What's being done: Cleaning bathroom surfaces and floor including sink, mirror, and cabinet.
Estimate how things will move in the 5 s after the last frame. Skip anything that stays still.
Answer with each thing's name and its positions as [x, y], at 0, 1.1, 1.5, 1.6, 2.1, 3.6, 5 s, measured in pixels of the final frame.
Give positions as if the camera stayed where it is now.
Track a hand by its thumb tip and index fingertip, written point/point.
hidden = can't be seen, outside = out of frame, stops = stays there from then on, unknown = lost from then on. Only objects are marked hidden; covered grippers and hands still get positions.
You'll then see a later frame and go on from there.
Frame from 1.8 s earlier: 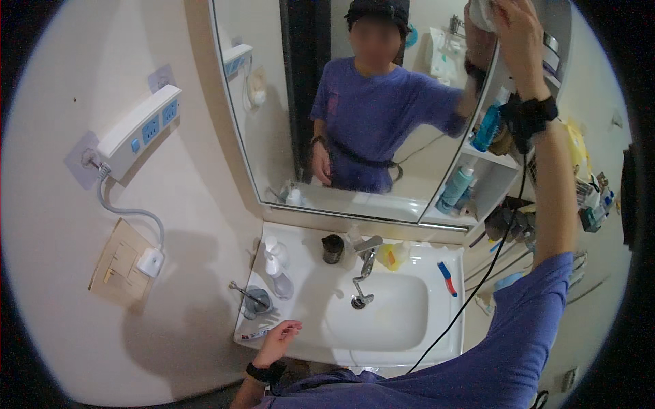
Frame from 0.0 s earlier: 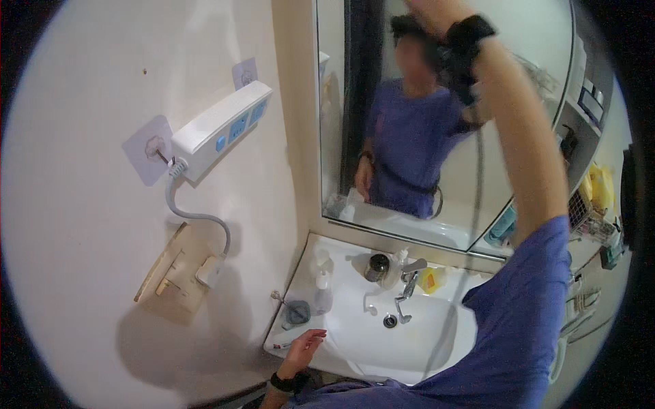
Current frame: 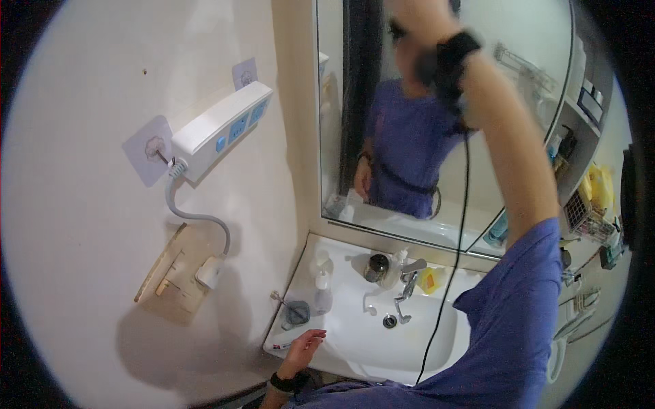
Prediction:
white cleaning wipe: hidden [312, 59] [340, 217] [365, 222] [452, 129] [453, 367] [370, 366]
left hand: [318, 338]/[322, 333] [312, 342]/[315, 336] [312, 344]/[316, 339] [317, 345]/[321, 339] [349, 345]/[352, 340] [374, 379]/[377, 374] outside/[278, 408]
right hand: [368, 8]/outside [339, 99]/[318, 75] [357, 235]/[345, 218] [385, 240]/[372, 226] [462, 167]/[451, 149] [444, 378]/[452, 366] [363, 372]/[368, 366]

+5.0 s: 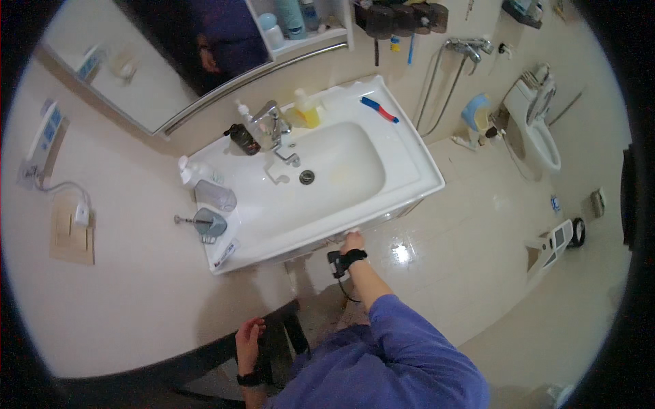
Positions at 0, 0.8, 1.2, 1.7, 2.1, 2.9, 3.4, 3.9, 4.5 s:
white cleaning wipe: [346, 235] [395, 225] [391, 230] [414, 208] [401, 207] [422, 207] [347, 249] [325, 278] [316, 245]
left hand: [256, 325]/[260, 320] [294, 268]/[293, 241] [287, 263]/[291, 231] [278, 263]/[283, 229] [280, 258]/[282, 231] [281, 265]/[288, 231] [293, 262]/[296, 231] [333, 281]/[325, 271] [322, 242]/[311, 244]
right hand: [343, 245]/[346, 236] [395, 227]/[405, 223] [391, 231]/[398, 226] [404, 217]/[413, 209] [396, 214]/[404, 209] [424, 211]/[427, 207] [355, 251]/[356, 246] [335, 287]/[332, 279] [427, 279]/[424, 277]

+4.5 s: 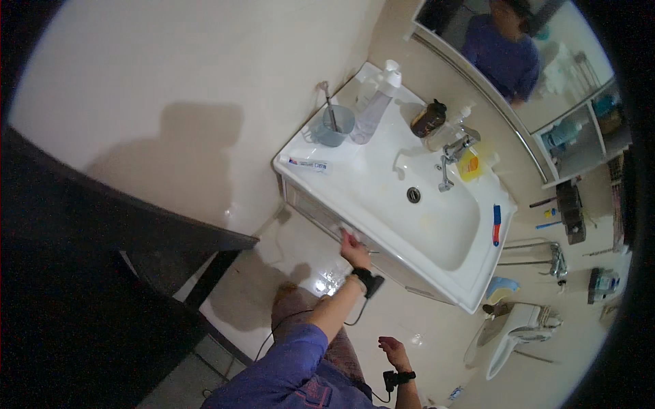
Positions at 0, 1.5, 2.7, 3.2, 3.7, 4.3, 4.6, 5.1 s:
white cleaning wipe: [345, 231] [308, 212] [355, 237] [340, 231] [323, 197] [445, 272] [453, 240] [449, 280]
left hand: [352, 234]/[341, 226] [303, 211]/[306, 208] [353, 242]/[354, 239] [340, 235]/[338, 227] [331, 214]/[339, 203] [446, 277]/[455, 273] [457, 237]/[461, 235] [452, 281]/[454, 278]
right hand: [382, 342]/[380, 338] [403, 354]/[399, 352] [397, 355]/[394, 351] [380, 365]/[377, 363] [367, 370]/[363, 368] [360, 398]/[356, 395] [377, 400]/[373, 397] [382, 397]/[379, 394]

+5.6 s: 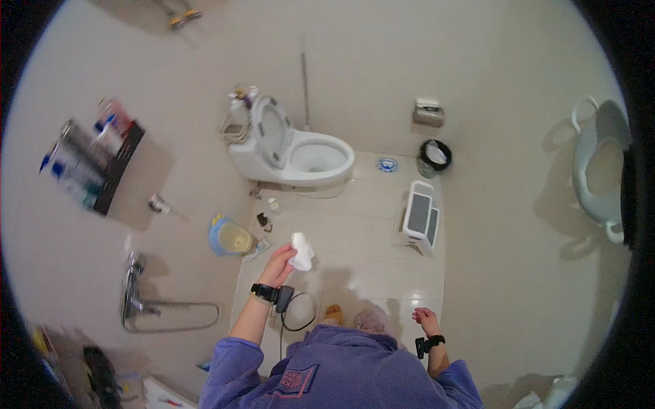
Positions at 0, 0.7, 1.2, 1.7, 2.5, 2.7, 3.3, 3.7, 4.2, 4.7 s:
white cleaning wipe: [301, 253] [399, 178] [445, 140] hidden hidden hidden hidden hidden hidden hidden
sponge mop with metal handle: [306, 96] [306, 96] [306, 96] [306, 96] [307, 97] [312, 94] [350, 105] [347, 166] [339, 267] [321, 395]
left hand: [294, 251]/[301, 242] [402, 174]/[402, 171] [406, 191]/[402, 188] [298, 316]/[301, 315] [354, 257]/[351, 260] [379, 228]/[377, 235] [402, 245]/[400, 251] [400, 287]/[396, 291] [393, 330]/[388, 334] [431, 395]/[428, 397]
right hand: [419, 310]/[414, 311] [436, 253]/[433, 255] [434, 291]/[433, 293] [423, 175]/[421, 176] [312, 86]/[304, 84] [312, 86]/[307, 85] [353, 90]/[351, 87] [351, 148]/[349, 144] [347, 200]/[348, 194] [312, 369]/[305, 364]

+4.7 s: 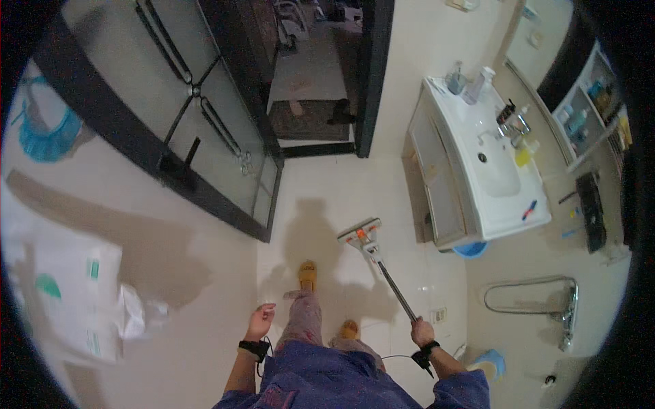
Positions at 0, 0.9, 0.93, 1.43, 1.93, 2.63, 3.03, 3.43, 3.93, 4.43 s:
sponge mop with metal handle: [391, 283] [362, 252] [368, 266] [393, 284] [345, 200] [403, 302] [400, 209] [403, 270] [429, 335] [424, 271]
left hand: [273, 311]/[275, 305] [262, 250]/[265, 248] [263, 252]/[266, 250] [284, 246]/[287, 243] [271, 236]/[275, 234] [293, 226]/[296, 225] [296, 238]/[297, 238] [302, 266]/[306, 265] [341, 289]/[343, 287] [314, 295]/[317, 291]
right hand: [412, 322]/[418, 323] [380, 290]/[383, 291] [386, 306]/[387, 307] [402, 328]/[404, 333] [356, 227]/[361, 234] [407, 338]/[407, 351] [400, 240]/[400, 244] [398, 310]/[398, 310] [434, 374]/[432, 384] [424, 299]/[423, 309]

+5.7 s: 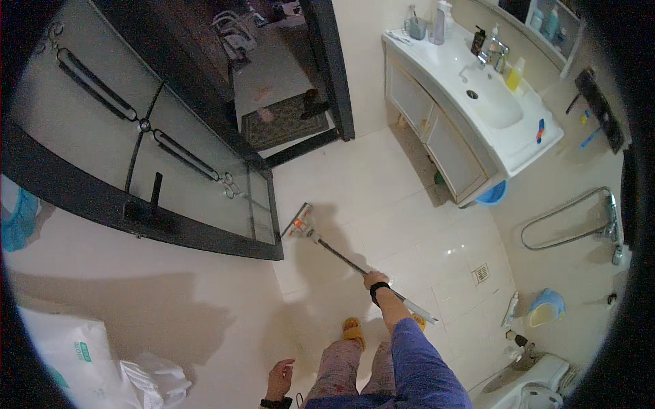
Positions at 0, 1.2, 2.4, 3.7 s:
sponge mop with metal handle: [354, 266] [525, 323] [389, 407] [394, 408]
left hand: [288, 368]/[290, 361] [412, 297]/[417, 289] outside outside
right hand: [363, 276]/[370, 279] [532, 346]/[535, 348] [368, 402]/[367, 395] [382, 397]/[376, 384]

